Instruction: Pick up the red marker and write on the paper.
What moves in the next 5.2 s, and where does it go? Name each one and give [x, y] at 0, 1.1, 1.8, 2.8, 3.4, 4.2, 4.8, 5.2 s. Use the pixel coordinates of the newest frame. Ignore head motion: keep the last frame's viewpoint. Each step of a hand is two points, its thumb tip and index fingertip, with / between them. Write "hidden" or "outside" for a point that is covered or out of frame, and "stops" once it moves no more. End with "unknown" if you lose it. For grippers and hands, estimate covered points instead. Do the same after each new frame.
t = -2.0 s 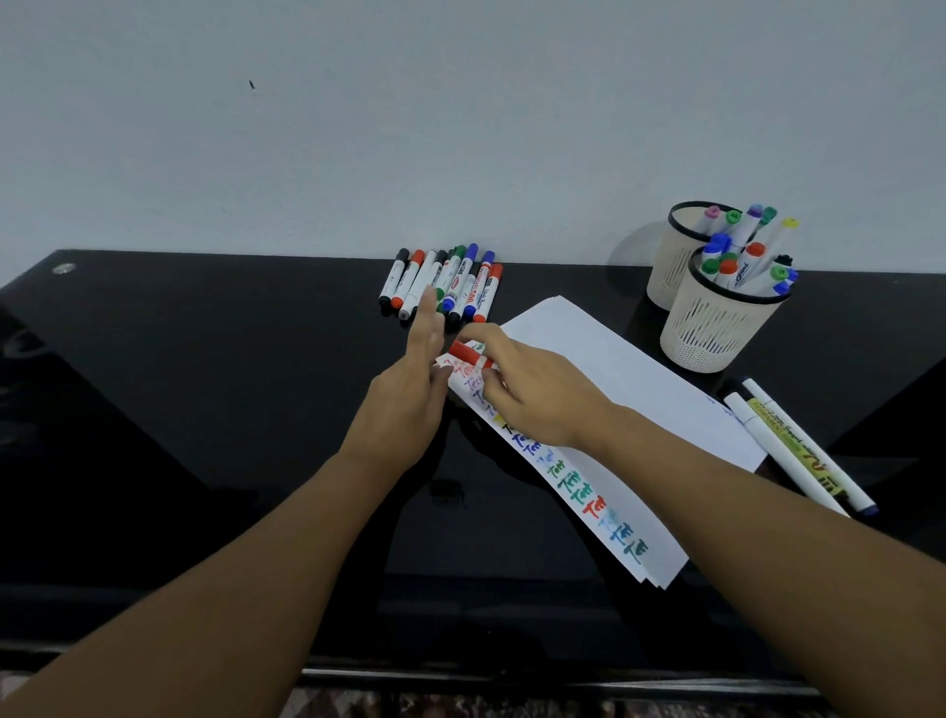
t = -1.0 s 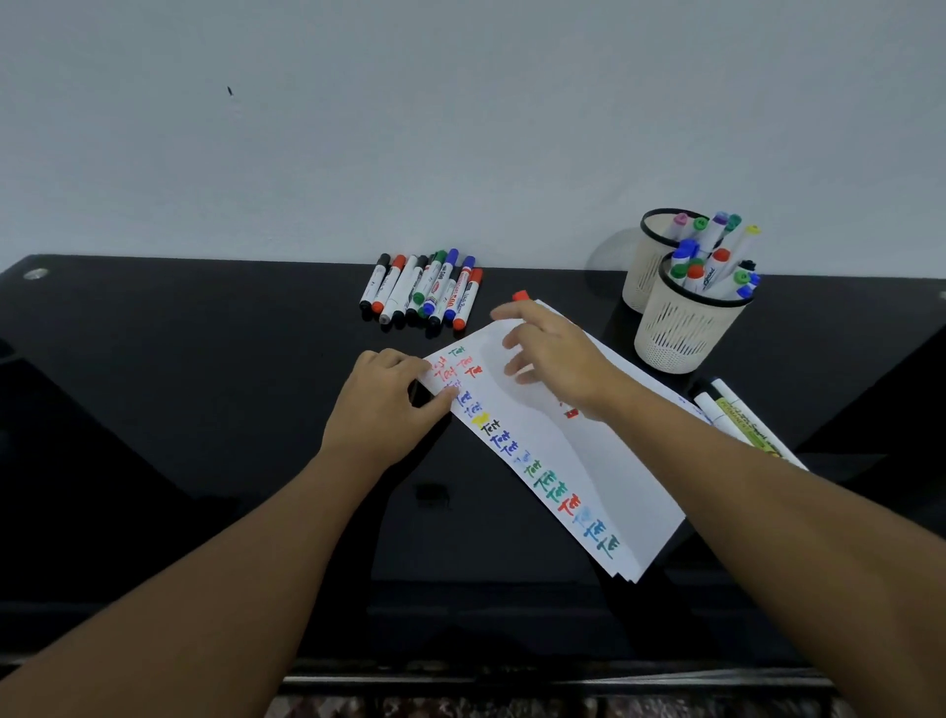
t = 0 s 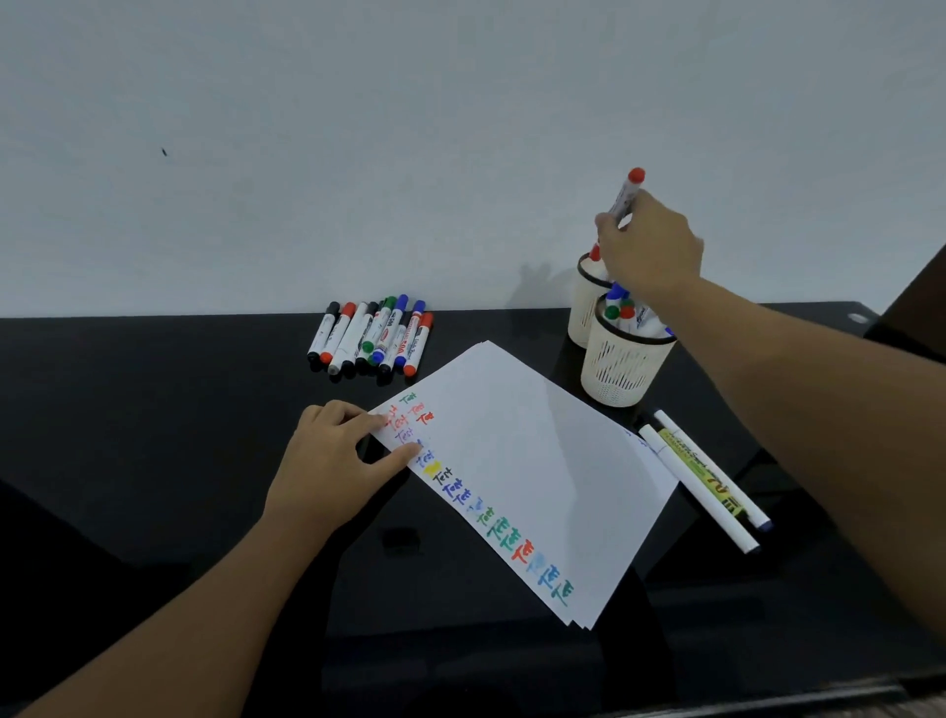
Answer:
red-capped white marker: [619, 209] [587, 272] stops
red-capped white marker: [418, 343] [418, 343] [437, 348] [413, 423] [430, 433] [453, 375] [473, 403] [472, 398]
red marker cap: [426, 320] [426, 320] [454, 349] [391, 424] [404, 431] [373, 424] [372, 431] [370, 432]
left hand: [412, 447]/[381, 414] [398, 441]/[372, 413] [400, 434]/[372, 391] [390, 431]/[385, 416] [393, 439]/[394, 422] [379, 428]/[369, 394] [385, 429]/[373, 410] [388, 430]/[373, 410]
right hand: [605, 209]/[617, 218] [448, 389]/[400, 352] [435, 350]/[442, 345] [402, 423]/[397, 408] [398, 433]/[423, 427] [439, 407]/[437, 379] [439, 402]/[443, 401] [440, 402]/[438, 417]

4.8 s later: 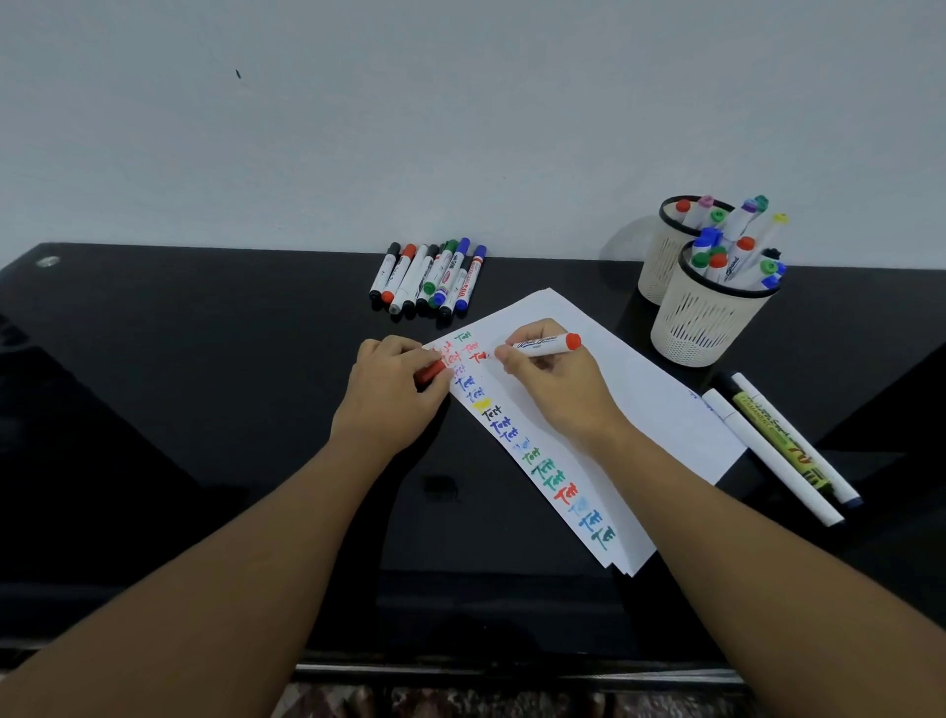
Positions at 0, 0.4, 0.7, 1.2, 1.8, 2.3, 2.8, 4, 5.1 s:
red-capped white marker: [540, 348] [539, 343] [534, 345] [539, 343] [541, 341] [540, 341] [547, 338] [491, 355] [485, 372]
red marker cap: [432, 372] [430, 371] [430, 371] [430, 371] [429, 372] [429, 372] [431, 372] [433, 354] [455, 371]
left hand: [446, 369]/[434, 350] [450, 370]/[434, 350] [450, 368]/[434, 348] [451, 367]/[435, 346] [451, 368]/[435, 348] [452, 370]/[434, 349] [451, 372]/[437, 351] [426, 361]/[438, 349] [454, 379]/[444, 325]
right hand: [505, 344]/[508, 344] [505, 344]/[502, 360] [498, 350]/[496, 360] [503, 344]/[504, 357] [508, 341]/[509, 354] [508, 342]/[506, 350] [515, 336]/[513, 343] [502, 357]/[489, 334] [481, 374]/[474, 349]

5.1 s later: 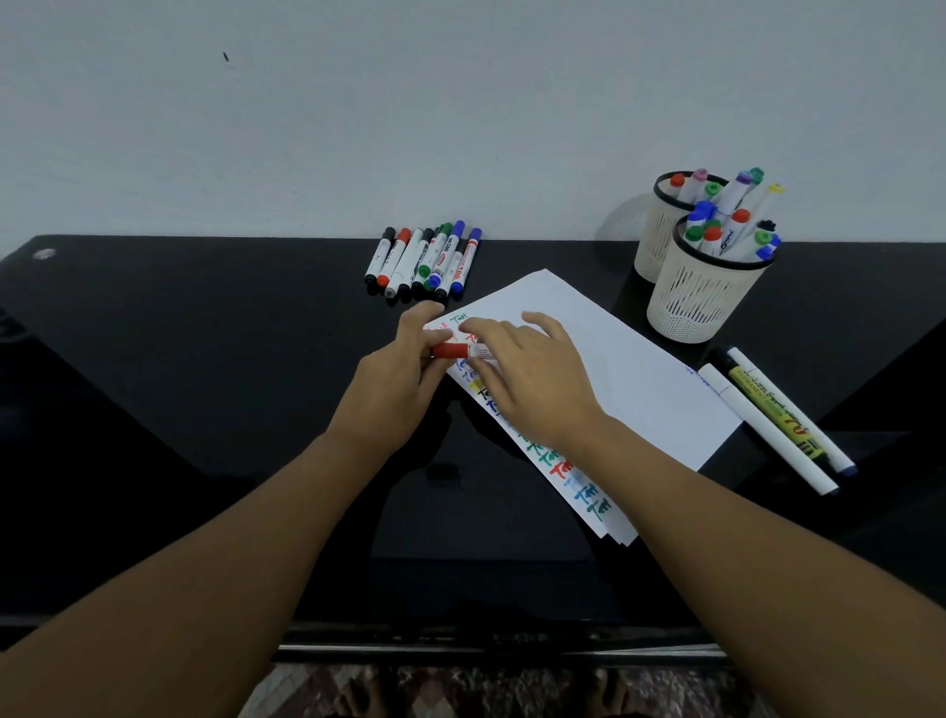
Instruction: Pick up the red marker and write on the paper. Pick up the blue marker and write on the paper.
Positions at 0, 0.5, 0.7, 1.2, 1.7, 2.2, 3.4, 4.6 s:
red-capped white marker: [480, 351] [476, 349] [476, 343] [497, 315] [518, 287] [587, 246] hidden hidden
red marker cap: [451, 351] [457, 346] [467, 339] [487, 306] [507, 273] hidden hidden hidden
blue marker cap: [475, 235] [475, 235] [475, 235] [475, 235] [475, 235] [475, 235] [475, 235] [491, 245]
left hand: [449, 359]/[438, 304] [444, 354]/[444, 341] [438, 352]/[435, 338] [451, 357]/[437, 354] [451, 360]/[437, 353] [465, 365]/[435, 344] stops
right hand: [477, 352]/[469, 329] [474, 355]/[463, 334] [481, 349]/[461, 320] [470, 358]/[455, 338] [524, 313]/[491, 298] [562, 249]/[566, 281] [655, 127]/[665, 121] [494, 285]/[477, 276]

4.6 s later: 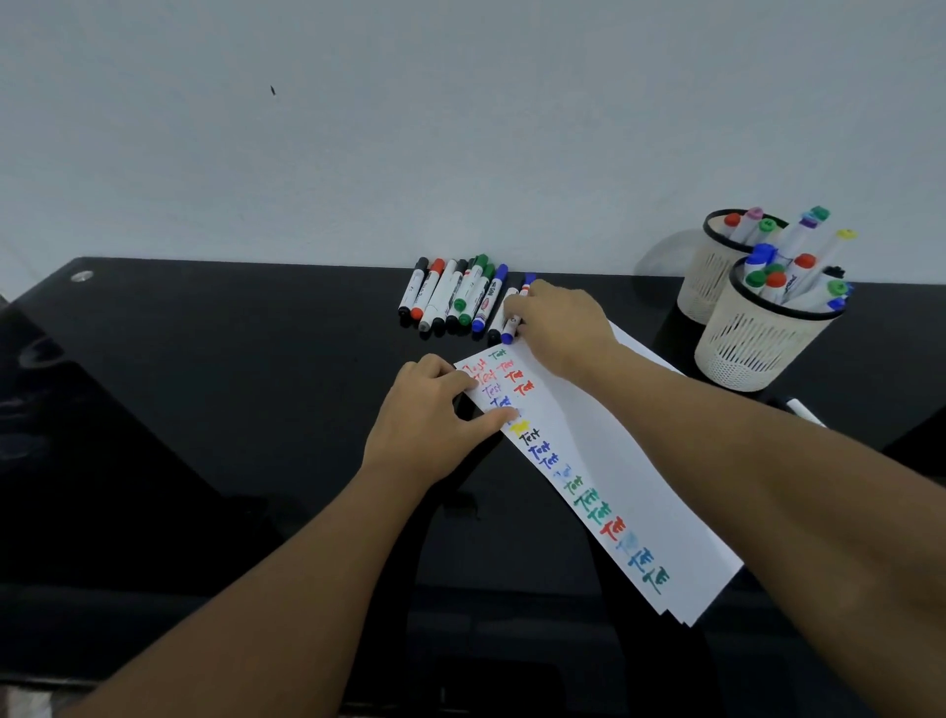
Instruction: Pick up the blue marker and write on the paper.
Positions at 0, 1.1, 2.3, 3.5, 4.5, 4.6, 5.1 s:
blue-capped white marker: [517, 308] [528, 353] [524, 390] [517, 391] [520, 384] [527, 381] [532, 380]
blue marker cap: [529, 280] [473, 384] [505, 387] [501, 392] [499, 386] [503, 386] [504, 375]
left hand: [511, 409]/[470, 384] [484, 386]/[477, 372] [485, 396]/[489, 369] [500, 397]/[490, 394] [499, 395]/[485, 381] [504, 394]/[490, 374] [485, 400]/[477, 365]
right hand: [531, 321]/[514, 311] [537, 356]/[564, 298] [513, 381]/[526, 383] [518, 394]/[511, 376] [518, 388]/[516, 378] [523, 385]/[537, 380] [524, 388]/[512, 366]

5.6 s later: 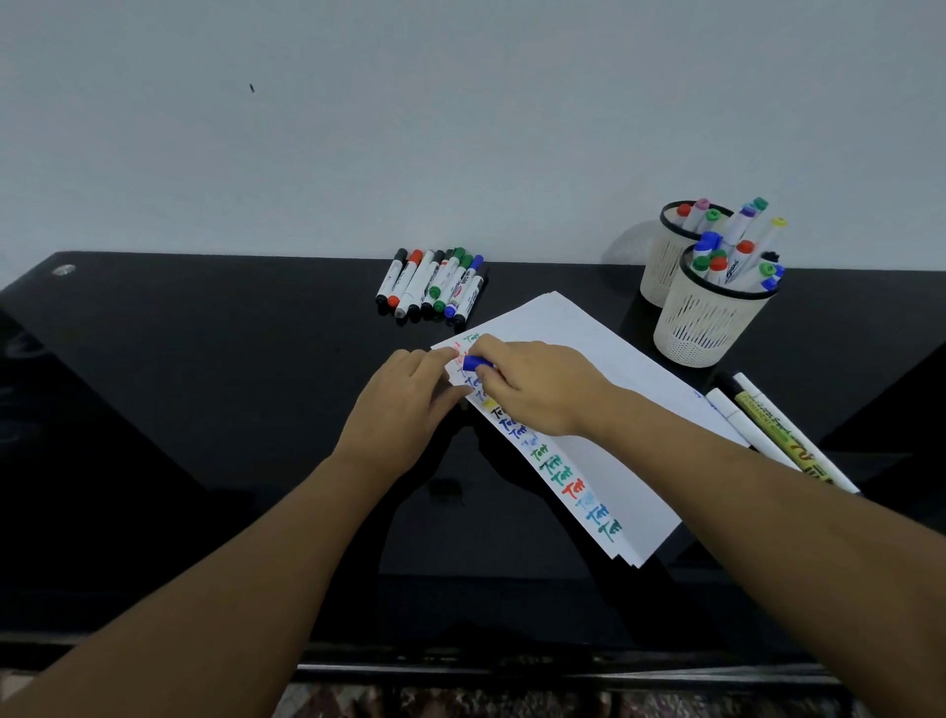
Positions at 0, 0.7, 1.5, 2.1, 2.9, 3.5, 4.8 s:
blue-capped white marker: [482, 364] [499, 372] [561, 323] [567, 350] [568, 349] [570, 349] [532, 358]
blue marker cap: [473, 363] [474, 372] hidden hidden hidden hidden [432, 368]
left hand: [462, 387]/[452, 355] [454, 382]/[453, 363] [448, 384]/[459, 364] [460, 383]/[456, 369] [459, 384]/[456, 366] [458, 384]/[455, 368] [426, 379]/[422, 373]
right hand: [479, 363]/[481, 365] [469, 373]/[477, 360] [529, 319]/[508, 332] [526, 351]/[522, 359] [529, 355]/[527, 368] [533, 353]/[530, 362] [536, 370]/[530, 305]

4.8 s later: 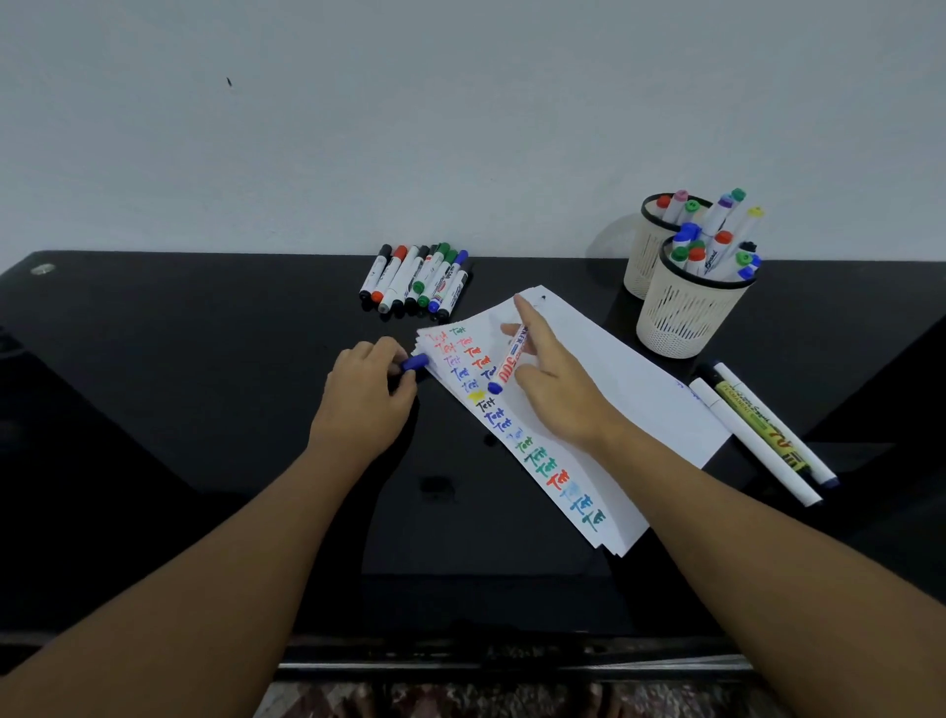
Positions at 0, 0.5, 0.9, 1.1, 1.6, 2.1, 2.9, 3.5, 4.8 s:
blue-capped white marker: [514, 351] [521, 346] [501, 345] [499, 350] [505, 353] [479, 363] [491, 347] [558, 323] [695, 165]
blue marker cap: [415, 363] [404, 337] [422, 343] [423, 345] [432, 351] [446, 360] [478, 338] hidden hidden
left hand: [409, 374]/[405, 368] [396, 346]/[394, 341] [410, 351]/[411, 340] [413, 354]/[413, 341] [416, 361]/[422, 344] [426, 368]/[433, 346] [458, 393]/[432, 362] [478, 390]/[440, 367] [482, 384]/[446, 361]
right hand: [518, 363]/[511, 298] [505, 335]/[497, 303] [487, 345]/[480, 326] [486, 351]/[477, 333] [493, 355]/[482, 337] [465, 367]/[452, 337] [486, 353]/[459, 320] [543, 327]/[560, 330] [678, 164]/[694, 171]

